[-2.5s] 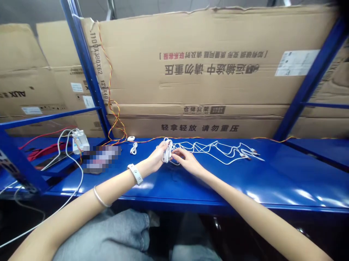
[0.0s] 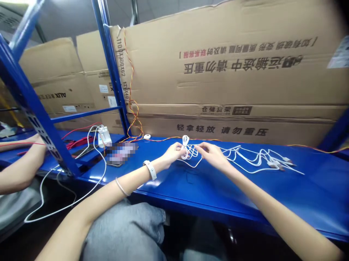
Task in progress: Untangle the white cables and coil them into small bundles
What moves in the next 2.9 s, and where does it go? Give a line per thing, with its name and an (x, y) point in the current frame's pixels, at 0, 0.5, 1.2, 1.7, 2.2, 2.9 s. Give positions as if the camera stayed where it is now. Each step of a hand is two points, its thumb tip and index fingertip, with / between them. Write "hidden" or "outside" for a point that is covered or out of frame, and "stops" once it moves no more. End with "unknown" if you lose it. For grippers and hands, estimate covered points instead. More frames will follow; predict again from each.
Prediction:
white charging cable: (185, 146) (190, 158) (180, 146) (183, 151) (182, 154) (173, 150)
black twist tie: hidden hidden (198, 151) (198, 149) (197, 153) (191, 169)
left hand: (189, 150)/(185, 149) (197, 160)/(194, 155) (184, 148)/(182, 150) (191, 149)/(191, 153) (190, 162)/(184, 162) (175, 142)/(181, 148)
right hand: (196, 146)/(198, 151) (190, 154)/(192, 161) (201, 154)/(204, 159) (199, 149)/(200, 154) (198, 161)/(200, 165) (195, 170)/(202, 172)

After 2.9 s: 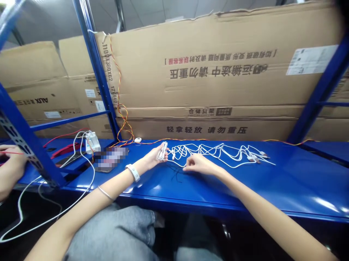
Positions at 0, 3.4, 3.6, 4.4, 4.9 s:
white charging cable: (162, 152) (208, 150) (206, 150) (205, 151) (207, 147)
left hand: (165, 143)/(170, 149) (157, 149)/(152, 138) (159, 148)/(155, 134) (157, 145)/(160, 140) (172, 144)/(168, 132)
right hand: (184, 169)/(190, 170) (266, 152)/(270, 150) (249, 145)/(251, 132) (223, 163)/(222, 152) (211, 152)/(218, 146)

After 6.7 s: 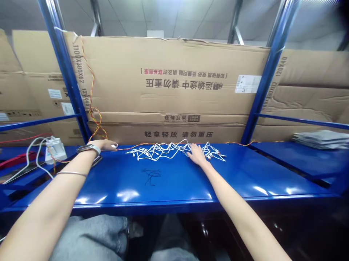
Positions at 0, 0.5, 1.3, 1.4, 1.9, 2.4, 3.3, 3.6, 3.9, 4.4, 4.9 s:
white charging cable: (173, 147) (169, 149) (153, 148) (155, 147) (167, 142) (155, 135) (169, 144) (163, 140) (165, 143) (152, 136) (165, 141)
left hand: (119, 152)/(117, 148) (129, 154)/(129, 152) (136, 128)/(135, 133) (144, 134)/(143, 138) (166, 138)/(164, 142) (143, 120)/(148, 120) (173, 144)/(174, 147) (164, 133)/(165, 135) (164, 132)/(165, 135) (143, 127)/(147, 125) (169, 140)/(169, 144)
right hand: (188, 153)/(189, 145) (169, 158)/(164, 157) (151, 149)/(151, 155) (155, 145)/(155, 151) (167, 141)/(167, 147) (163, 147)/(165, 146) (170, 139)/(173, 139) (170, 140)/(173, 141) (168, 142)/(169, 143) (168, 144)/(169, 147) (167, 143)/(167, 148)

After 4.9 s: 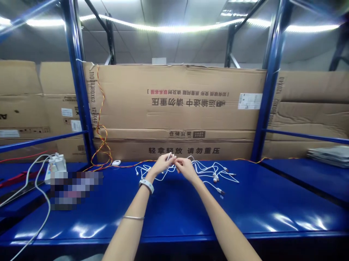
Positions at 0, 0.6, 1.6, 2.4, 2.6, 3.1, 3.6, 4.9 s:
white charging cable: (170, 159) (165, 160) (159, 156) (161, 160) (167, 165) (170, 167) (171, 166) (176, 167)
left hand: (176, 158)/(175, 162) (170, 155)/(171, 156) (161, 146)/(159, 143) (168, 153)/(170, 153) (174, 157)/(176, 162) (177, 166)/(177, 167) (176, 157)/(177, 164) (182, 171)/(175, 176)
right hand: (173, 161)/(174, 167) (177, 157)/(179, 160) (166, 171)/(166, 175) (169, 170)/(168, 173) (178, 154)/(176, 157) (176, 158)/(172, 156) (174, 159)/(172, 159) (177, 162)/(174, 162)

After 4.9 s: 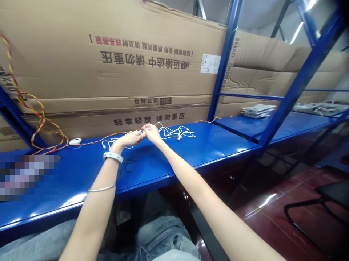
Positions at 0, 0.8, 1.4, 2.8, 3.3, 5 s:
white charging cable: (143, 133) (141, 134) (133, 136) (124, 136) (130, 137) (133, 137)
left hand: (148, 134)/(143, 140) (144, 135)/(140, 141) (131, 141)/(130, 143) (128, 133)/(128, 141) (132, 137)/(134, 143) (134, 140)/(135, 140)
right hand: (144, 128)/(141, 129) (138, 125)/(143, 134) (132, 125)/(129, 132) (134, 133)/(135, 136) (128, 138)/(133, 143) (136, 139)/(138, 144)

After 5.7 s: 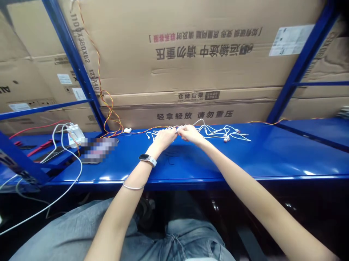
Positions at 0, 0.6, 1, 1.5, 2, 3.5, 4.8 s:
white charging cable: (177, 130) (176, 131) (178, 132) (182, 134) (182, 131) (139, 133) (137, 140)
left hand: (177, 134)/(174, 134) (180, 132)/(179, 136) (179, 135)/(177, 138) (180, 138)/(181, 129) (180, 134)/(178, 132) (139, 137)/(139, 136) (168, 129)/(163, 128)
right hand: (179, 132)/(182, 137) (178, 128)/(177, 129) (177, 131)/(179, 131) (182, 134)/(179, 131) (180, 131)/(181, 128) (173, 142)/(173, 142) (174, 131)/(170, 130)

